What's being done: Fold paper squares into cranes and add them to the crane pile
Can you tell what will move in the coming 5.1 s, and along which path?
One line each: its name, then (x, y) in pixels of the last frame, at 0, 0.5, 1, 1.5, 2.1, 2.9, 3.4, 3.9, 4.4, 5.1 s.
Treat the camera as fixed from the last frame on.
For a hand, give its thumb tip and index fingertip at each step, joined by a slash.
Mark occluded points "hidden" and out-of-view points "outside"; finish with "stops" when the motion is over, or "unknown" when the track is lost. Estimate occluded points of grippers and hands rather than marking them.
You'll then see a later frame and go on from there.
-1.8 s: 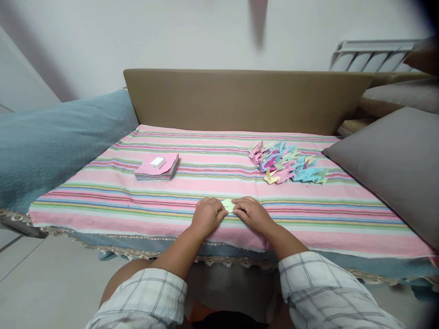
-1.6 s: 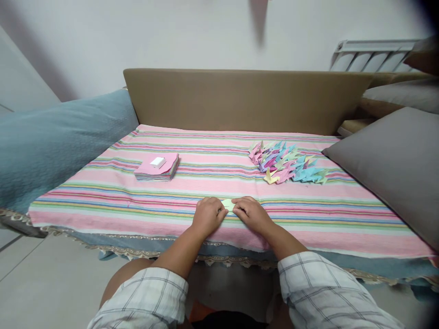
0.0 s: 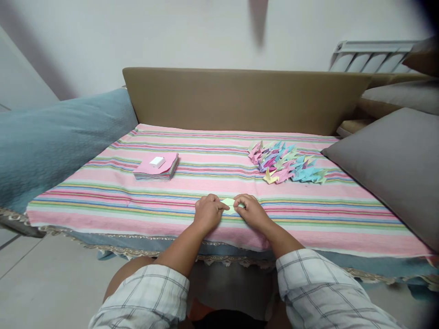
left hand: (223, 208)/(230, 208) (222, 207)/(229, 207) (223, 211)/(223, 212) (226, 208)/(225, 204) (232, 204)/(229, 203) (222, 210)/(225, 192) (224, 209)/(224, 211) (226, 214)/(222, 214) (224, 209)/(220, 212) (219, 210)/(222, 209)
right hand: (238, 207)/(234, 207) (238, 213)/(230, 211) (233, 216)/(230, 210) (233, 209)/(233, 209) (232, 202)/(234, 205) (234, 202)/(238, 201) (238, 210)/(228, 210) (231, 213)/(230, 214) (230, 208)/(232, 212) (231, 208)/(230, 206)

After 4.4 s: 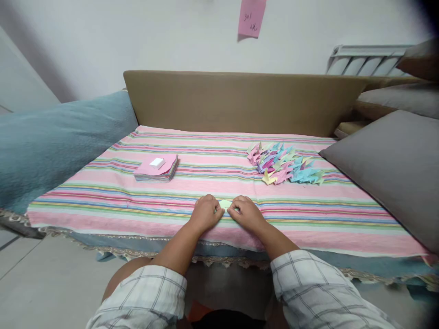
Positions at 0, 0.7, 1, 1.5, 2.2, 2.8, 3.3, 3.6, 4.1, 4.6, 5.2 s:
left hand: (223, 210)/(219, 213) (218, 211)/(221, 210) (220, 210)/(226, 211) (220, 214)/(225, 213) (223, 211)/(224, 211) (222, 204)/(220, 206) (221, 203)/(220, 204) (218, 203)/(220, 202) (217, 216)/(222, 204) (216, 208)/(221, 206) (220, 199)/(220, 197)
right hand: (229, 209)/(231, 212) (230, 209)/(229, 207) (232, 209)/(228, 207) (234, 209)/(227, 210) (231, 210)/(228, 211) (230, 205)/(227, 206) stops

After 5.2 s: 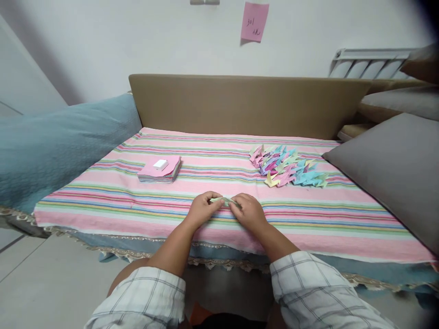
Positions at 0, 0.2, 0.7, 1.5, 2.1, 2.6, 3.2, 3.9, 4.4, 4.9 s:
light green origami paper: (224, 201) (227, 197) (227, 201) (226, 199) (227, 203) (225, 204) (230, 215) (231, 215) (226, 203) (226, 203)
left hand: (223, 201)/(223, 198) (227, 204)/(223, 190) (231, 202)/(225, 202) (230, 202)/(226, 199) (229, 203)/(224, 200) (231, 204)/(229, 202) (236, 212)/(232, 212) (237, 213)/(232, 214) (231, 205)/(227, 205) (217, 200)/(218, 191)
right hand: (230, 203)/(230, 206) (231, 200)/(230, 206) (229, 203)/(234, 199) (229, 206)/(226, 200) (229, 204)/(228, 204) (228, 205)/(228, 201) (230, 203)/(230, 203) (233, 201)/(233, 200) (226, 210)/(228, 206) (238, 207)/(234, 207)

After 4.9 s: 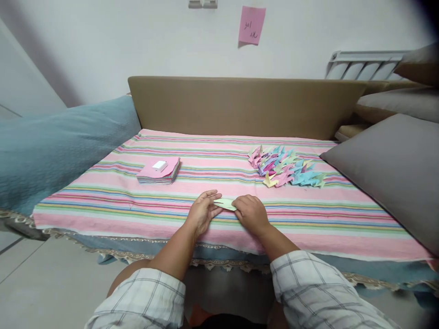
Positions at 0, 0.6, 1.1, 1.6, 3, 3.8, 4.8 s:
left hand: (216, 201)/(217, 192) (224, 224)/(232, 217) (221, 227)/(229, 216) (220, 228)/(228, 216) (224, 231)/(230, 216) (227, 220)/(227, 218) (226, 211)/(225, 214)
right hand: (237, 208)/(233, 207) (239, 216)/(231, 214) (235, 212)/(232, 206) (229, 207)/(224, 205) (230, 204)/(226, 201) (235, 215)/(231, 215) (232, 213)/(231, 213)

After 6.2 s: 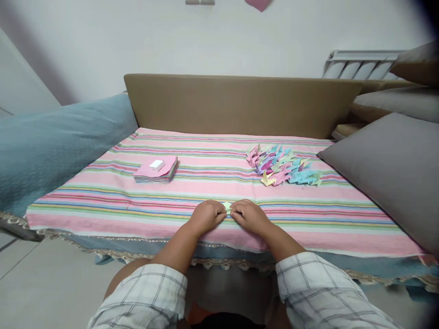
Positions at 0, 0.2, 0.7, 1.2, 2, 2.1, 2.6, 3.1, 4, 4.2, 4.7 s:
left hand: (226, 215)/(226, 218) (224, 214)/(224, 218) (223, 213)/(224, 210) (224, 212)/(228, 212) (224, 215)/(228, 218) stops
right hand: (231, 213)/(231, 216) (232, 211)/(232, 215) (232, 213)/(231, 212) (232, 212)/(229, 213) (232, 214)/(229, 215) (234, 215)/(230, 216) (236, 216)/(231, 216) (237, 216)/(233, 217) (239, 223)/(234, 216) stops

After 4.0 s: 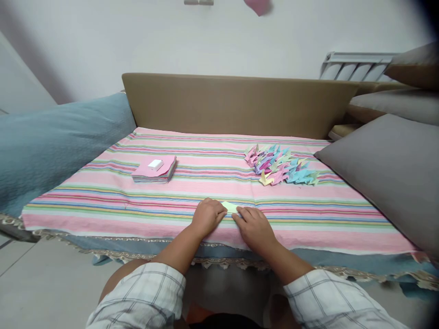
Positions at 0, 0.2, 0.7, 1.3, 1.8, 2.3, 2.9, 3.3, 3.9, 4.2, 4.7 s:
left hand: (227, 213)/(227, 213) (227, 213)/(227, 214) (227, 214)/(226, 215) (222, 212)/(224, 215) (217, 216)/(220, 214) (208, 213)/(213, 213) (211, 212)/(215, 211) (210, 213)/(212, 215) (220, 221)/(223, 219) (221, 222)/(225, 217) (223, 220)/(228, 215)
right hand: (238, 222)/(233, 215) (238, 224)/(232, 215) (239, 224)/(234, 218) (238, 224)/(227, 213) (237, 224)/(226, 213) (236, 223)/(225, 213) (236, 224)/(224, 213) (236, 224)/(224, 213) (235, 221)/(225, 214) (237, 220)/(232, 218) (242, 214)/(234, 209)

